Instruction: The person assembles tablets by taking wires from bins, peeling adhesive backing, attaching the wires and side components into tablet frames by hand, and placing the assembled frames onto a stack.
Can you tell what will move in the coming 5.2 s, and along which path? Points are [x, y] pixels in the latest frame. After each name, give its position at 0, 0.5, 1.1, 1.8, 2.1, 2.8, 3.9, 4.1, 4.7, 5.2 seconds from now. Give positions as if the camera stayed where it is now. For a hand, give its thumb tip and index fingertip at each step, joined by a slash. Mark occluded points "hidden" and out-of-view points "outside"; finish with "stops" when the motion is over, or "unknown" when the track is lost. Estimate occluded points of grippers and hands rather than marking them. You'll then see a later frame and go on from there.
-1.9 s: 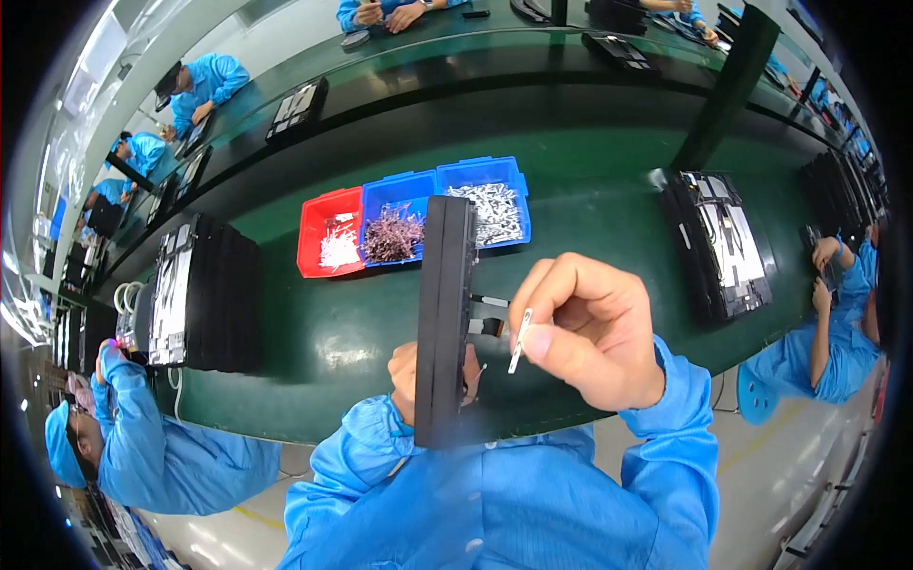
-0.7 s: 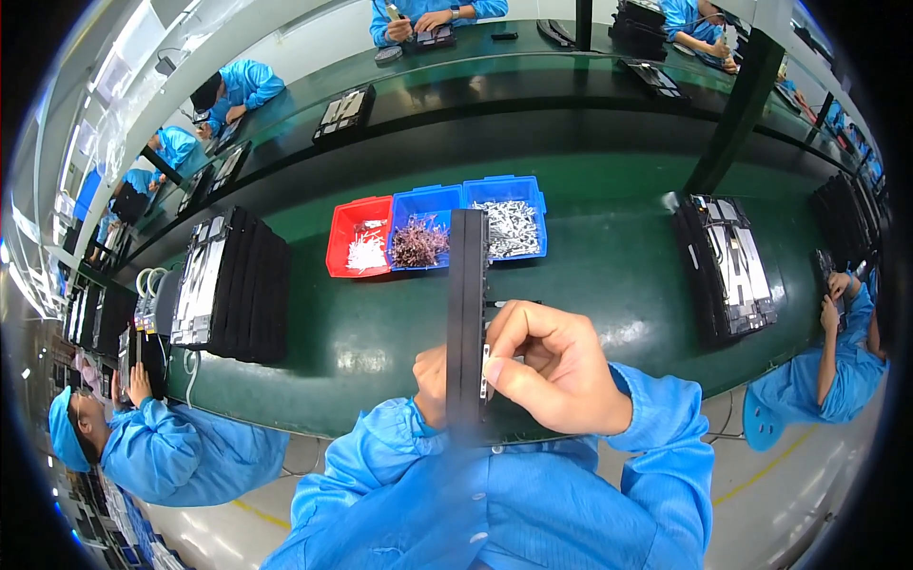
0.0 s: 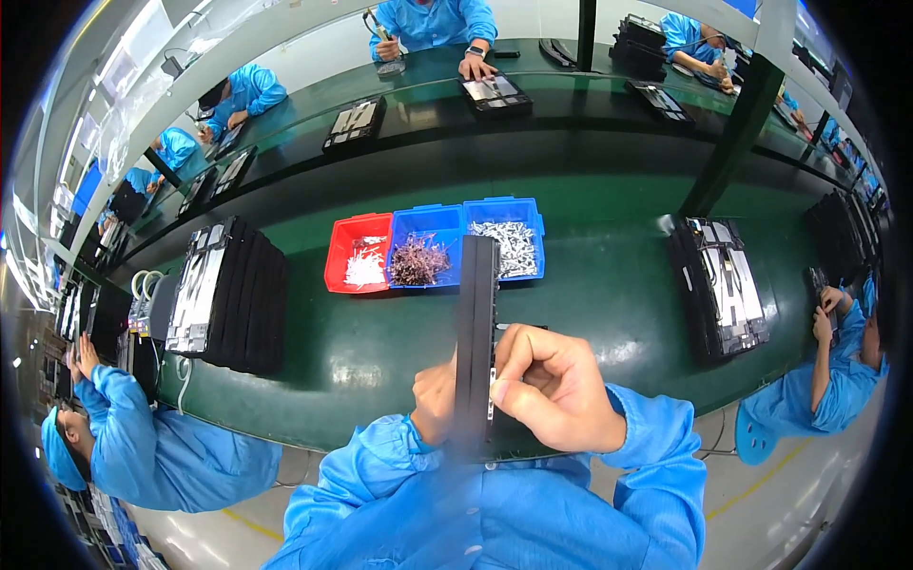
black tablet frame with silver panel: [476, 345] [482, 345] [490, 347] [480, 341] [482, 346] [471, 345] [469, 345] [399, 352] [516, 404] [494, 397]
small white side-button strip: [492, 393] [494, 391] [506, 397] [496, 387] [498, 392] [493, 392] [475, 404] hidden hidden hidden
left hand: [484, 379]/[478, 340] [485, 377]/[470, 330] [489, 380]/[475, 333] [482, 379]/[472, 337] [488, 376]/[471, 326] [499, 388]/[498, 377] [510, 397]/[512, 373] [430, 416]/[427, 394] [480, 377]/[470, 324] [476, 353]/[497, 336]
right hand: [492, 394]/[508, 396] [500, 380]/[505, 374] [505, 386]/[507, 358] [502, 381]/[499, 331] [499, 375]/[499, 328] [492, 427]/[502, 352] [480, 444]/[498, 352] [512, 452]/[533, 371] [521, 435]/[517, 408] [492, 424]/[461, 430]

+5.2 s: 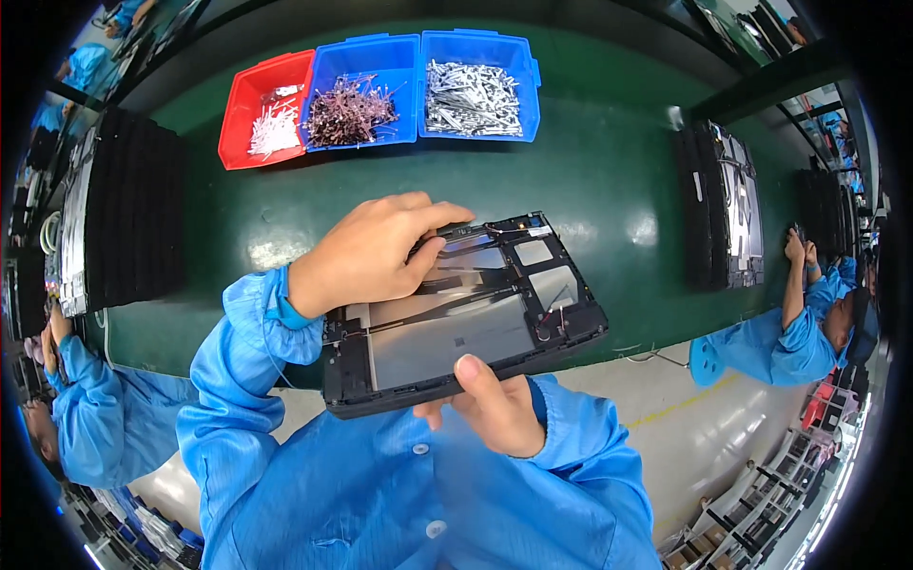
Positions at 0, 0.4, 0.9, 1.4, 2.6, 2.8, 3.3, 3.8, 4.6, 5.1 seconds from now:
black tablet frame with silver panel: [464, 311] [466, 311] [528, 284] [530, 286] [747, 214] [746, 215] [747, 212] [744, 210] [753, 199] [753, 199]
left hand: [435, 244]/[464, 219] [427, 245]/[474, 225] [462, 275]/[454, 267] [459, 279]/[450, 265] [468, 270]/[460, 265] [465, 271]/[458, 266] [464, 272]/[458, 265] [462, 272]/[457, 268] [461, 249]/[460, 250] [333, 154]/[328, 140]
right hand: [466, 358]/[421, 359] [461, 363]/[425, 360] [571, 316]/[592, 268] [565, 319]/[590, 271] [778, 219]/[773, 196] [775, 215]/[768, 192] [772, 212]/[764, 190] [770, 212]/[763, 192] [680, 200]/[676, 177] [585, 98]/[579, 101]

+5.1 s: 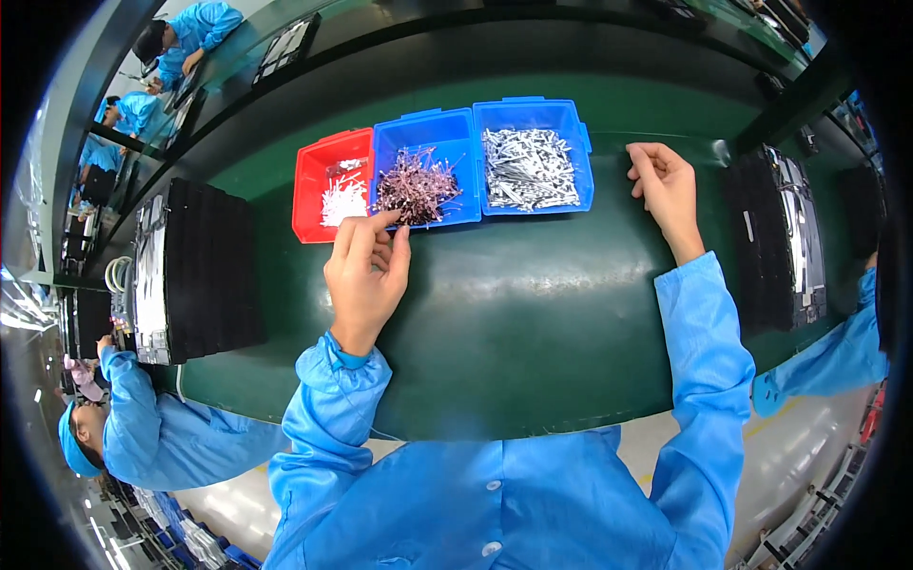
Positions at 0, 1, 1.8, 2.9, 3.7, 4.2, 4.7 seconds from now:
thin red-black wire component: hidden hidden [374, 211] [506, 300] [504, 295] [502, 300] [502, 302]
left hand: [402, 229]/[395, 217] [393, 227]/[389, 215] [369, 224]/[363, 217] [496, 310]/[499, 291] [494, 305]/[497, 289] [492, 304]/[495, 294] [490, 307]/[493, 299]
right hand: [632, 147]/[627, 151] [632, 155]/[627, 159] [633, 157]/[628, 160] [516, 307]/[518, 302] [517, 303]/[521, 297] [515, 305]/[517, 303] [515, 307]/[517, 306]

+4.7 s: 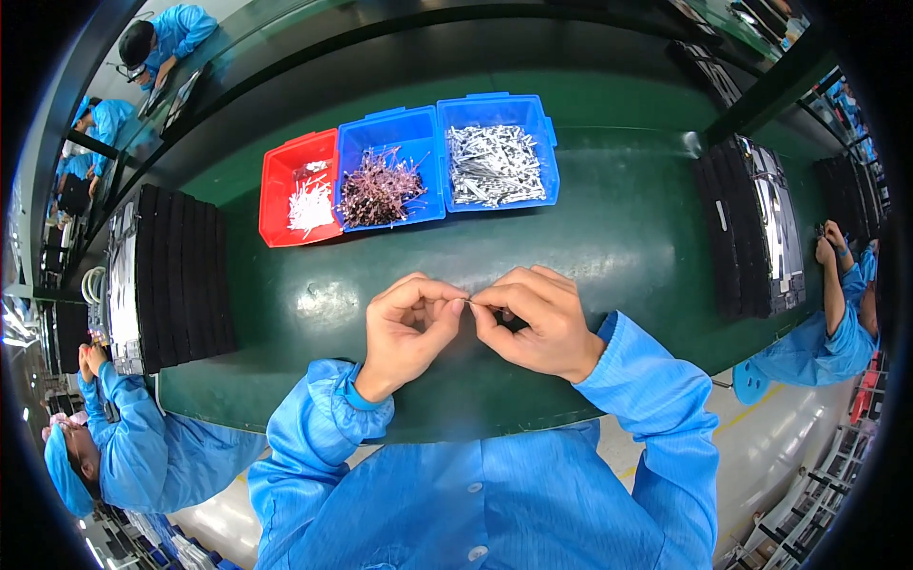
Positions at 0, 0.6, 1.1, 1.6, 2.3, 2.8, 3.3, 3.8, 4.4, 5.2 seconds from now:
black tablet frame with silver panel: [706, 73] [706, 73] [706, 73] [706, 73] [706, 73] [706, 73] [663, 60] [649, 86] [619, 301] [542, 358]
thin red-black wire component: [469, 299] [467, 301] [470, 296] [472, 295] [473, 297] [463, 272] [488, 278] [491, 279] [562, 299] [532, 354]
left hand: [458, 305]/[461, 297] [457, 307]/[456, 300] [458, 302]/[463, 283] [457, 303]/[465, 288] [456, 300]/[458, 289] [443, 279]/[442, 273] [465, 281]/[464, 276] [469, 280]/[469, 278] [544, 294]/[545, 290] [521, 358]/[522, 349]
right hand: [482, 304]/[484, 302] [482, 305]/[483, 303] [483, 299]/[488, 296] [481, 300]/[485, 295] [485, 301]/[489, 299] [600, 168]/[603, 155] [661, 89]/[668, 98] [650, 127]/[632, 130] [623, 413]/[589, 402] [563, 299]/[594, 265]

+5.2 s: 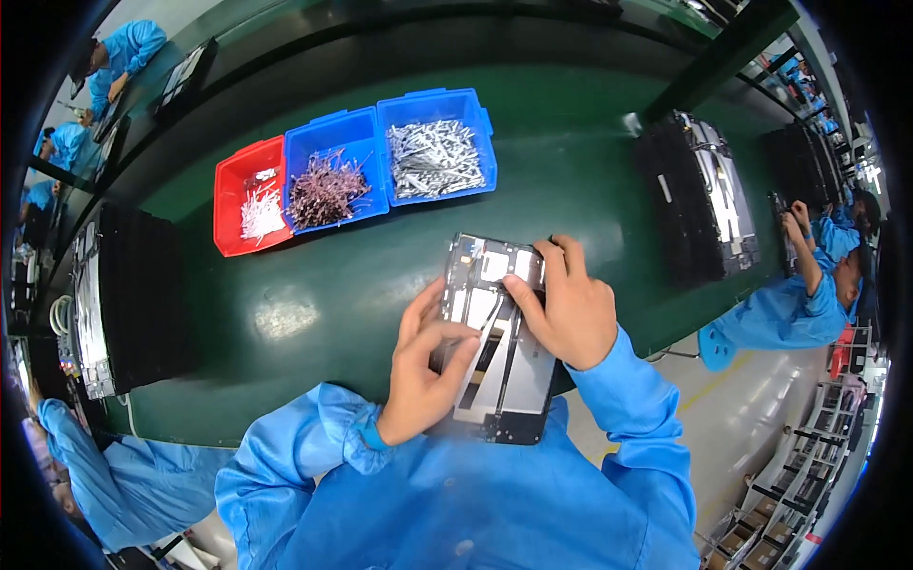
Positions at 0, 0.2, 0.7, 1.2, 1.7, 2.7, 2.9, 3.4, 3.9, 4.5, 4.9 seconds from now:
black tablet frame with silver panel: [498, 339] [482, 349] [482, 348] [482, 348] [482, 348] [482, 348] [482, 348] [482, 348] [482, 348] [482, 348] [461, 330]
thin red-black wire component: [488, 338] [481, 371] [417, 342] [421, 331] [422, 317] [421, 320] [419, 319] [420, 321] [429, 312] [443, 290] hidden
left hand: [477, 343]/[478, 334] [468, 373]/[469, 366] [404, 347]/[401, 335] [402, 343]/[398, 320] [404, 319]/[401, 318] [407, 323]/[402, 322] [407, 322]/[402, 321] [410, 320]/[401, 322] [419, 316]/[405, 310] [428, 311]/[413, 302] [403, 288]/[388, 291]
right hand: [512, 281]/[540, 246] [498, 284]/[515, 251] [433, 358]/[428, 333] [439, 335]/[435, 325] [441, 321]/[440, 316] [442, 331]/[438, 323] [440, 330]/[438, 323] [443, 327]/[440, 321] [450, 319]/[457, 317] [560, 249]/[567, 254] [520, 235]/[534, 222]

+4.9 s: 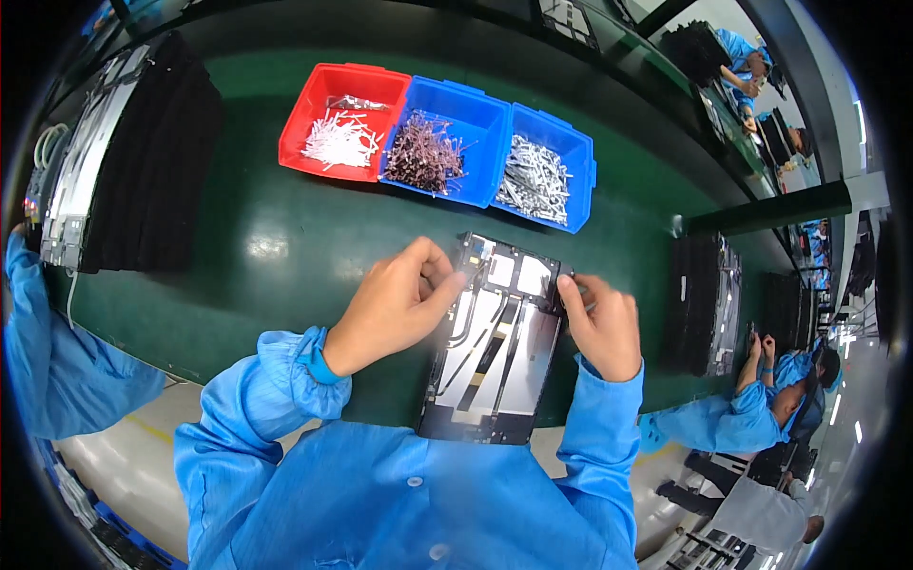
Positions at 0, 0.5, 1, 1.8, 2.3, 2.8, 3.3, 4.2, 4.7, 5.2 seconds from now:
black tablet frame with silver panel: [494, 339] [493, 340] [493, 340] [493, 340] [493, 340] [493, 352] [451, 258] [451, 304] [457, 304] [476, 312]
small white side-button strip: hidden hidden [477, 281] [492, 289] [557, 299] [527, 339] [636, 375] [541, 427] [540, 425] [546, 422]
white adhesive backing paper: hidden hidden [473, 281] [434, 225] hidden hidden hidden hidden hidden hidden
left hand: [461, 282]/[440, 277] [448, 266]/[434, 264] [460, 277]/[466, 282] [404, 224]/[408, 229] [400, 325]/[397, 271] [478, 342]/[476, 332] [449, 345]/[445, 334] [463, 353]/[468, 345] [460, 353]/[467, 323] [458, 349]/[477, 309]
right hand: [572, 277]/[581, 270] [545, 181]/[547, 170] [497, 290]/[490, 276] [506, 292]/[507, 286] [566, 302]/[565, 300] [533, 340]/[534, 340] [646, 375]/[642, 365] [552, 422]/[554, 421] stops

